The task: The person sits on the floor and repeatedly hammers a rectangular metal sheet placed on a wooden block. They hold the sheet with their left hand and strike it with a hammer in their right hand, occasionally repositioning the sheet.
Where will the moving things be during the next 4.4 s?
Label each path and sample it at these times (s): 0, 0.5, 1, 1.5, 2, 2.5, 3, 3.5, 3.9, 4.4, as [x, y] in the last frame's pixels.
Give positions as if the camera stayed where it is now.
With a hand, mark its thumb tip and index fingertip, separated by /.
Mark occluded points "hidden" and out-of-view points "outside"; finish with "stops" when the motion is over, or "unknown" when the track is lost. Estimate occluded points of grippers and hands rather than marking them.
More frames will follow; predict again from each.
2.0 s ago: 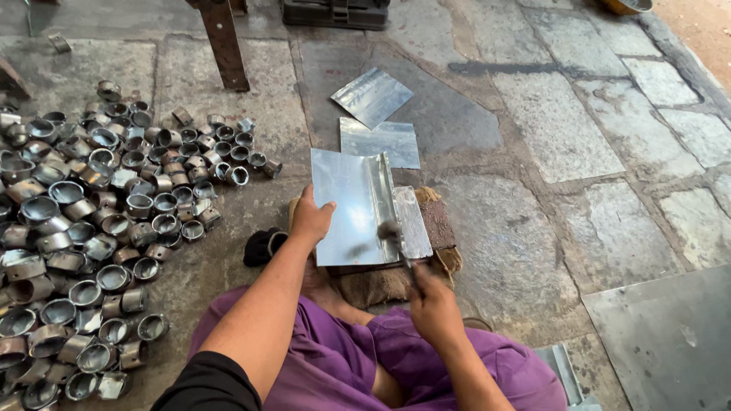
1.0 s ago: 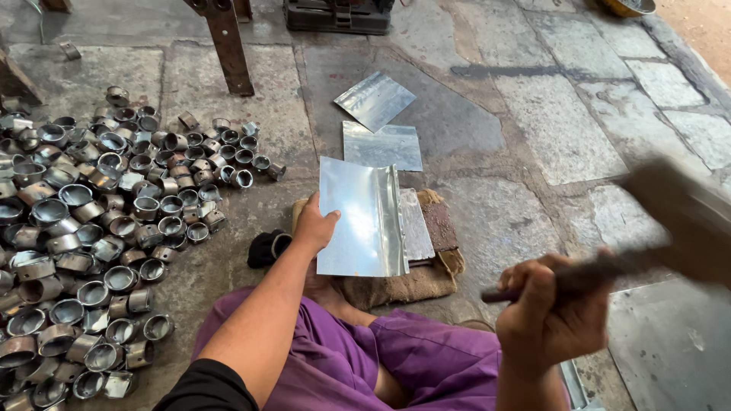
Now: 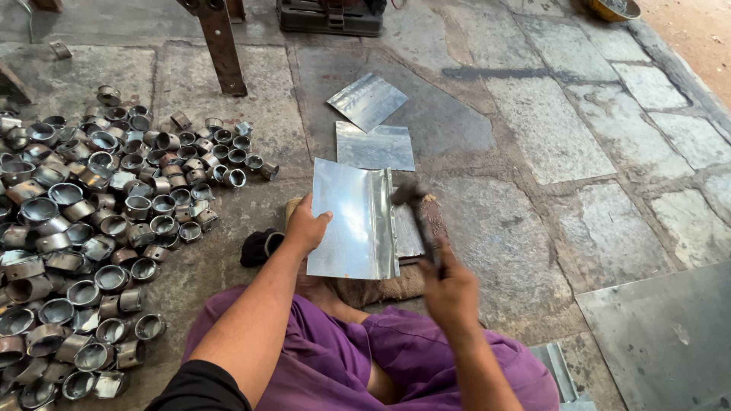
ball-peen hammer: [420, 223] [399, 265] [476, 254] [524, 201] [401, 213] [442, 247] [426, 269] [426, 270] [435, 260] [624, 315]
rectangular metal sheet with creased edge: [352, 220] [351, 223] [354, 229] [354, 232] [351, 233] [344, 215] [345, 199] [346, 204] [349, 197] [357, 192]
left hand: [329, 215]/[323, 199] [330, 215]/[325, 198] [332, 220]/[328, 203] [331, 221]/[330, 204] [328, 222]/[325, 204] [322, 204]/[327, 181] [320, 191]/[315, 162] [323, 197]/[318, 178] [329, 189]/[324, 154] [342, 183]/[339, 145]
right hand: [422, 263]/[434, 241] [410, 294]/[414, 273] [451, 265]/[459, 249] [477, 234]/[488, 219] [408, 244]/[415, 227] [439, 278]/[449, 265] [420, 284]/[423, 281] [421, 276]/[419, 278] [431, 280]/[435, 270] [597, 320]/[596, 306]

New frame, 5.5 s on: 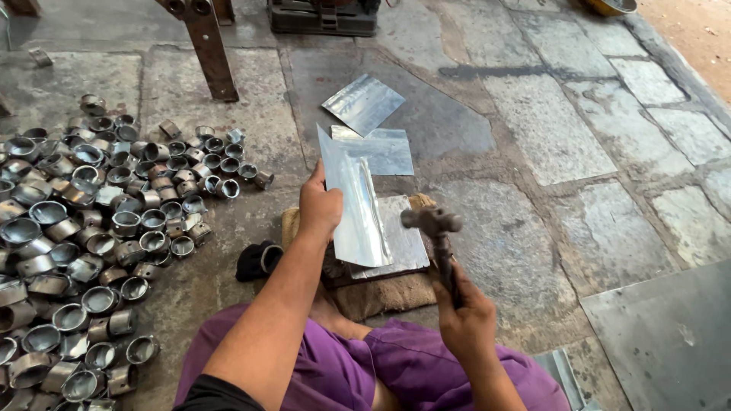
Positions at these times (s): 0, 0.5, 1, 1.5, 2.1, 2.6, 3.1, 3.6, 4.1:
ball-peen hammer: [442, 253] [414, 268] [425, 280] [448, 281] [438, 275] [459, 259] [490, 291] [664, 345] [471, 268]
rectangular metal sheet with creased edge: [353, 202] [356, 204] [343, 212] [370, 248] [356, 241] [334, 219] stops
left hand: [336, 193]/[333, 156] [344, 207]/[327, 176] [319, 213]/[315, 206] [317, 223]/[347, 218] [329, 243]/[313, 256] [321, 210]/[287, 221] stops
right hand: [438, 288]/[445, 268] [416, 293]/[425, 273] [418, 285]/[418, 290] [437, 277]/[440, 282] [426, 280]/[427, 280] [453, 294]/[461, 274] [442, 304]/[460, 288] [594, 337]/[619, 314] [455, 301]/[466, 276]

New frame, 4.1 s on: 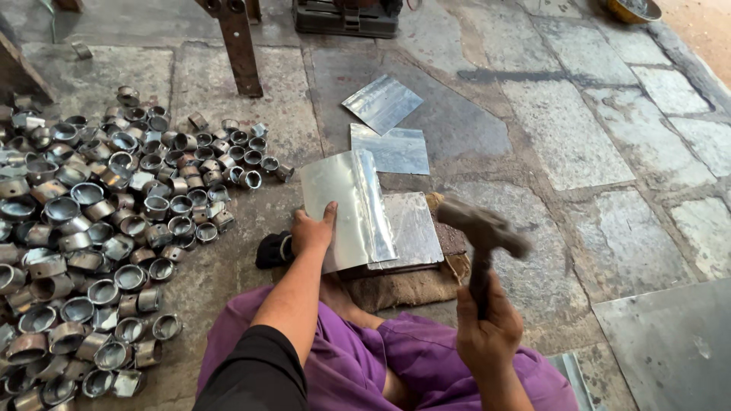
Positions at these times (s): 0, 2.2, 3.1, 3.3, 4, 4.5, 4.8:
ball-peen hammer: [481, 263] [448, 274] [440, 265] [660, 280] [506, 279] [702, 342] [415, 272]
rectangular metal sheet with creased edge: [348, 211] [357, 220] [365, 213] stops
left hand: [337, 204]/[306, 215] [345, 213]/[305, 212] [350, 206]/[320, 210] [352, 206]/[323, 211] stops
right hand: [464, 293]/[476, 270] [439, 291]/[442, 280] [435, 295]/[438, 278] [584, 288]/[598, 268] [478, 288]/[491, 271] [703, 351]/[723, 326] [435, 289]/[439, 275]

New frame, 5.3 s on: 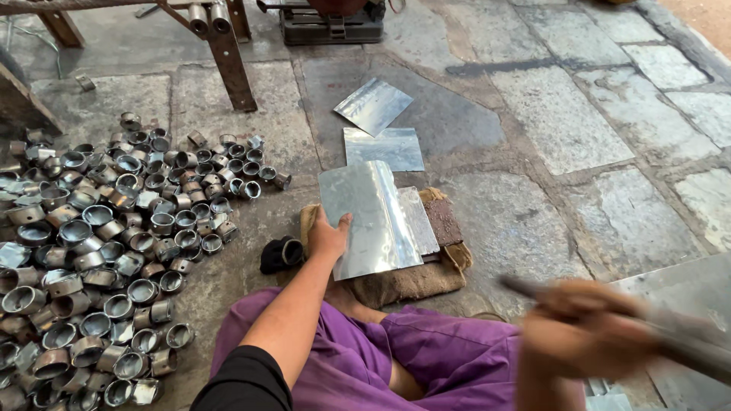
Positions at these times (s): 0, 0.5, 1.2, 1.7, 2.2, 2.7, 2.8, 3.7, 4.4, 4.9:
ball-peen hammer: [668, 339] [689, 297] [506, 266] [681, 303] [464, 224] [443, 255] [425, 244] [518, 212] [545, 221] [416, 250]
left hand: [351, 214]/[320, 203] [347, 217]/[312, 206] [349, 216]/[315, 205] [350, 220]/[318, 207] [346, 219]/[315, 207] [352, 223]/[321, 209] [350, 222]/[328, 213] [357, 225]/[315, 205] [350, 220]/[304, 199] [339, 217]/[302, 200]
right hand: [558, 294]/[561, 277] [661, 292]/[643, 289] [470, 280]/[476, 271] [670, 303]/[648, 292] [465, 265]/[470, 249] [448, 284]/[453, 277] [441, 271]/[447, 259] [505, 258]/[521, 234] [524, 263]/[526, 251] [427, 278]/[434, 259]

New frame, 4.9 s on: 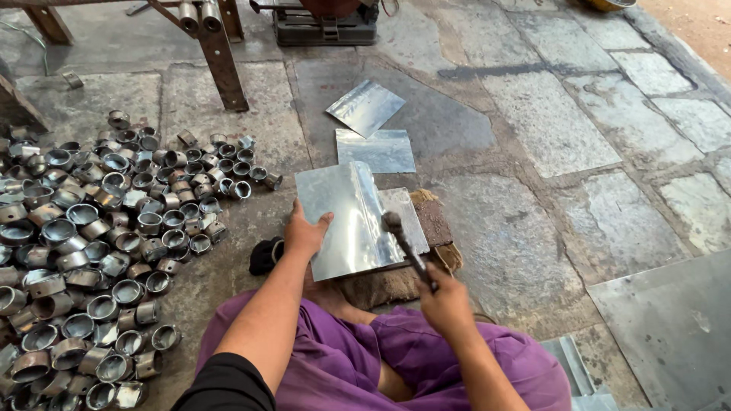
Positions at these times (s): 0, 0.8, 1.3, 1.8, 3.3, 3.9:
ball-peen hammer: [408, 250] [437, 222] [475, 230] [481, 230] [639, 271] [662, 283]
right hand: [418, 278]/[426, 259] [442, 264]/[448, 247] [467, 275]/[473, 256] [477, 277]/[484, 259] [553, 290]/[567, 258] [570, 283]/[585, 249]

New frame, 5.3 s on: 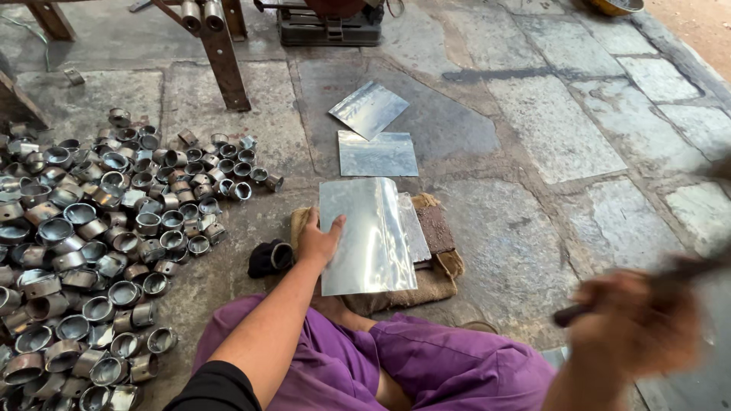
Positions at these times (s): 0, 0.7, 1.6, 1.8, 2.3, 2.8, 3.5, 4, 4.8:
ball-peen hammer: [680, 272] [491, 191] [695, 336] [439, 230] [664, 324] [628, 205] [532, 185] [416, 194] [513, 230]
rectangular metal sheet with creased edge: [367, 236] [365, 238] [365, 247] [366, 248] [364, 250] [363, 251] [363, 251] [362, 249] [356, 242]
left hand: [344, 219]/[311, 207] [346, 223]/[314, 206] [347, 234]/[319, 207] [345, 236]/[318, 207] [345, 237]/[316, 205] [342, 239]/[311, 211] [341, 240]/[312, 212] [341, 235]/[314, 210] [335, 227]/[314, 220]
right hand: [639, 287]/[620, 287] [478, 252]/[484, 240] [620, 281]/[627, 277] [446, 273]/[451, 262] [597, 276]/[616, 285] [523, 238]/[532, 244] [473, 224]/[482, 218] [426, 246]/[440, 223] [465, 229]/[465, 227]

